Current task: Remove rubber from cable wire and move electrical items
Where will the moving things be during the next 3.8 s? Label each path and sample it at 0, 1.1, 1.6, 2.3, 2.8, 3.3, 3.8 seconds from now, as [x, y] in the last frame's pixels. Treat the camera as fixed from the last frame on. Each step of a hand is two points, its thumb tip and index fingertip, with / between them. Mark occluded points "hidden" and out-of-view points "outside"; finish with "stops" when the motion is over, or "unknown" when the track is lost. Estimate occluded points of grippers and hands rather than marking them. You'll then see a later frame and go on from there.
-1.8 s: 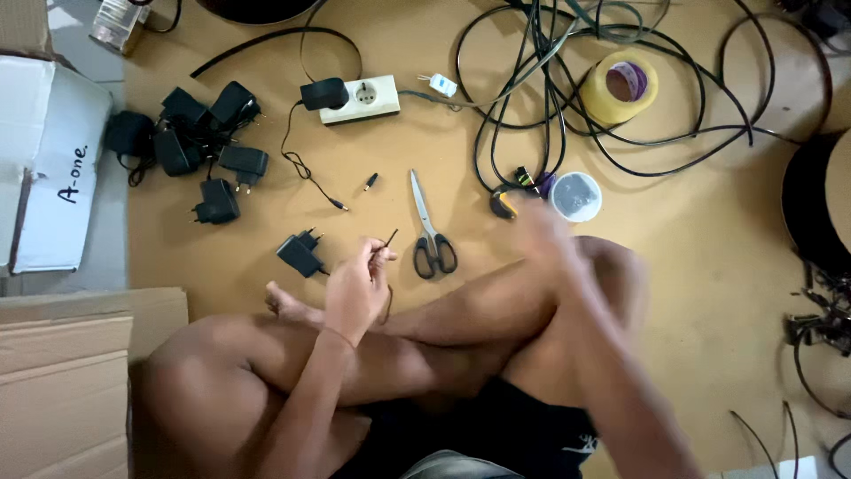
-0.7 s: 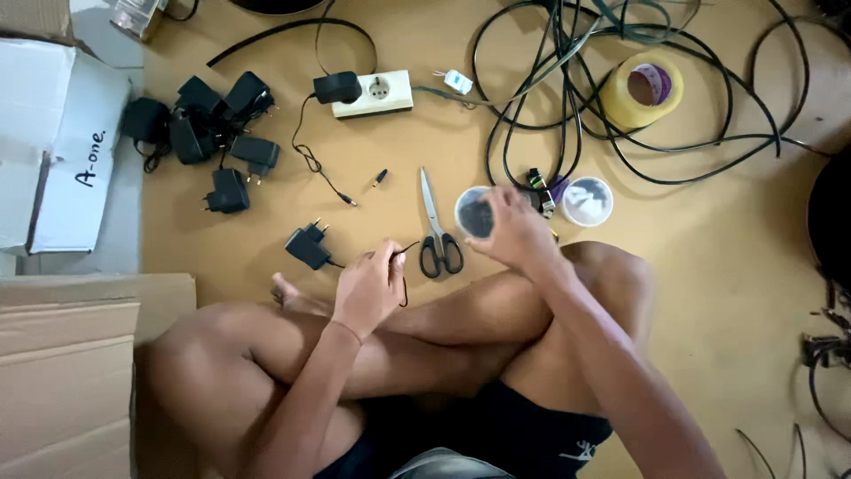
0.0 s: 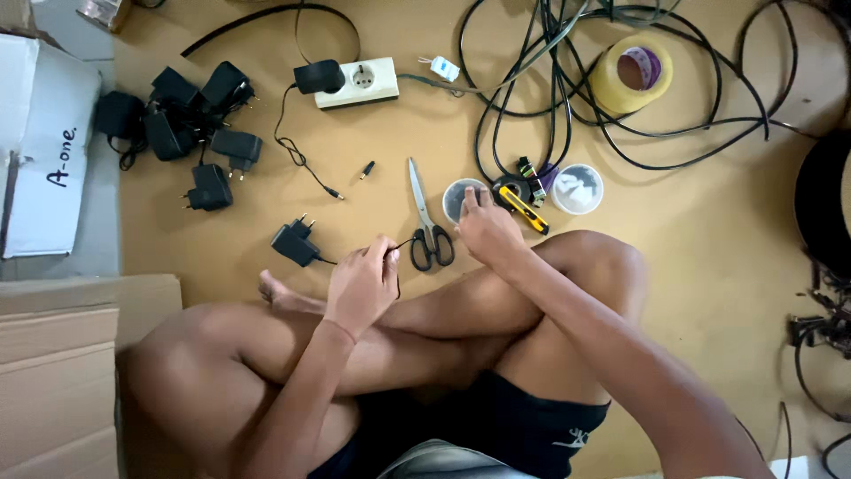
round translucent plastic lid: [464, 200] [470, 180] [485, 170] [466, 176] [469, 160] stops
right hand: [459, 232]/[468, 202] [483, 195]/[483, 194] [494, 183]/[497, 179] [466, 204]/[479, 171] [541, 183]/[560, 181] [560, 190]/[565, 191] [579, 197]/[587, 194]

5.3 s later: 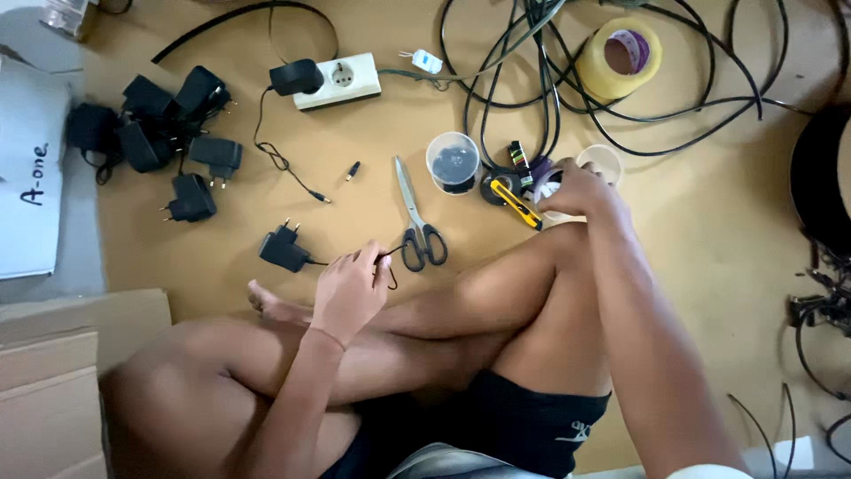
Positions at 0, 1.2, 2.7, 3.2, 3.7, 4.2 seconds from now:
right hand: [529, 209]/[560, 168] [595, 177]/[589, 172] [582, 183]/[583, 173] [573, 177]/[596, 173] [571, 176]/[581, 175] [564, 169]/[596, 167]

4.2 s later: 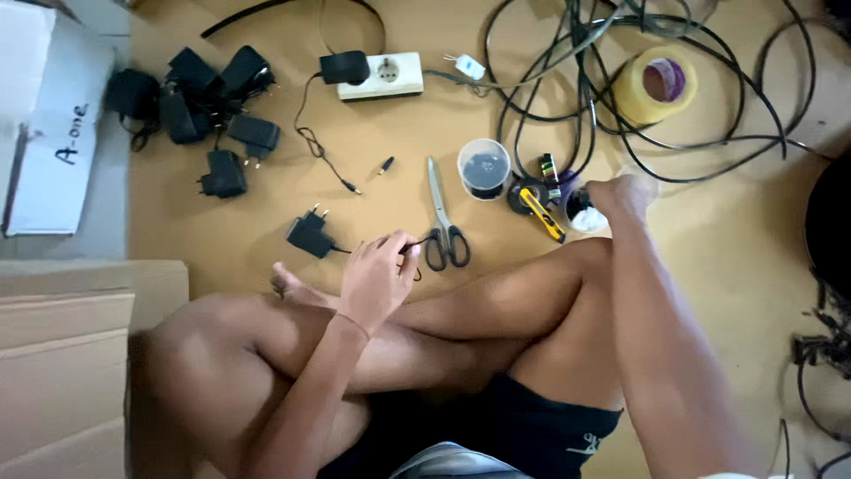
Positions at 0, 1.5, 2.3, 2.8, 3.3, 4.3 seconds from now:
right hand: [593, 186]/[622, 188] [458, 238]/[444, 234] [438, 249]/[437, 248] [438, 260]/[446, 258] stops

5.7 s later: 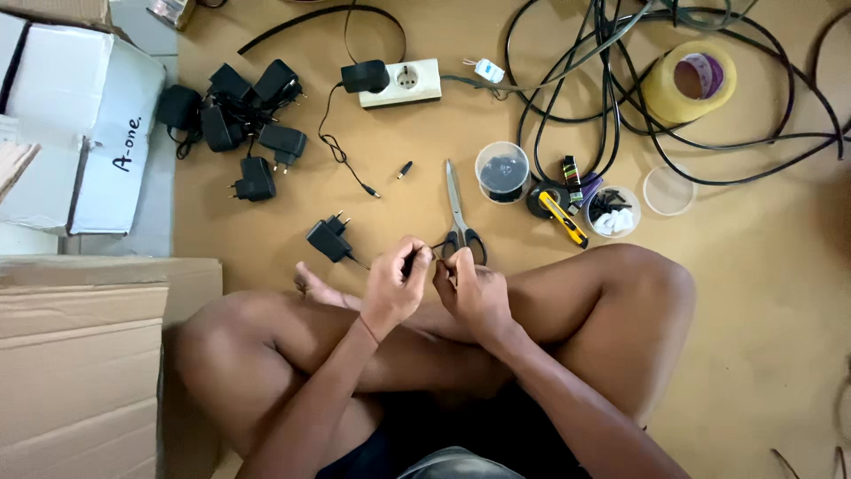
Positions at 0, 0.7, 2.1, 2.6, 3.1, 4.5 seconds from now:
black power adapter with thin cut cable: [328, 239] [338, 250] stops
small dark cutter blade: [443, 263] [443, 256] [486, 228] [482, 237] stops
right hand: [442, 266]/[451, 269] [448, 263]/[453, 267] [493, 242]/[500, 244] [459, 254]/[430, 224] [447, 258]/[428, 226] [435, 249]/[427, 245]

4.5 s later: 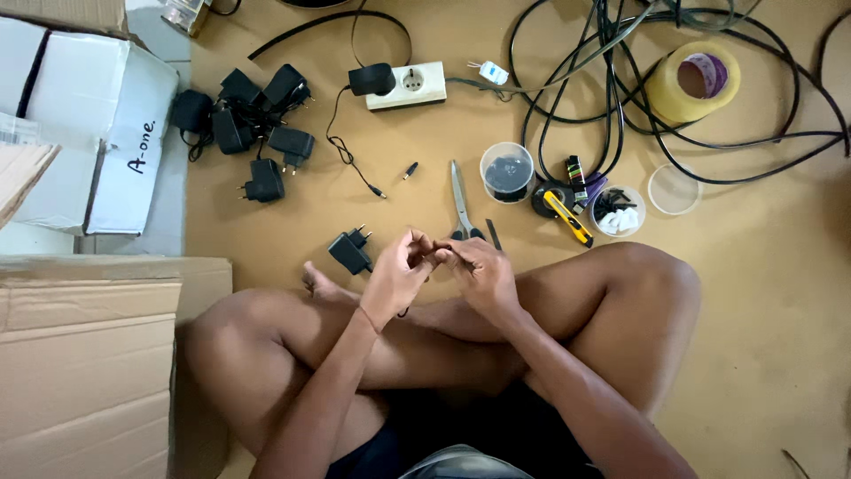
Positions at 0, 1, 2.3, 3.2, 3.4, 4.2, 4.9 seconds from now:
left hand: [441, 252]/[428, 251] [431, 254]/[436, 246] [439, 255]/[433, 244] [436, 251]/[444, 248] [442, 264]/[447, 266] [442, 257]/[451, 266] [437, 245]/[448, 243]
right hand: [441, 246]/[433, 242] [447, 242]/[442, 238] [441, 253]/[432, 243] [456, 237]/[451, 237] [454, 237]/[451, 237] [451, 236]/[437, 238] [438, 251]/[433, 232]

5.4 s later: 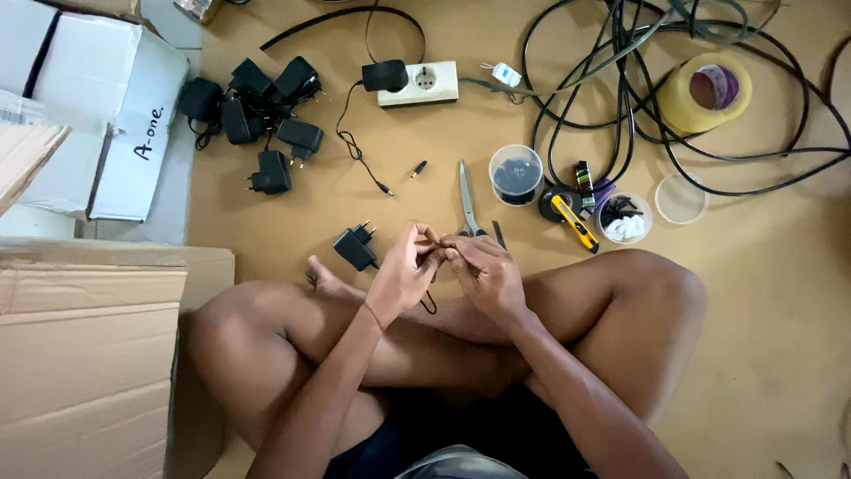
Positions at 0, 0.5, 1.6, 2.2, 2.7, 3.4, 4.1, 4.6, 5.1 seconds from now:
left hand: [441, 249]/[432, 239] [437, 251]/[440, 240] [441, 244]/[443, 246] [445, 253]/[447, 250] [445, 260]/[450, 254] [434, 249]/[439, 248] [450, 260]/[455, 253] stops
right hand: [444, 249]/[438, 240] [448, 249]/[447, 243] [454, 244]/[453, 244] [452, 253]/[451, 247] [457, 259]/[457, 256] [459, 254]/[457, 241] [453, 251]/[449, 246] [454, 247]/[453, 246] [456, 252]/[458, 244]

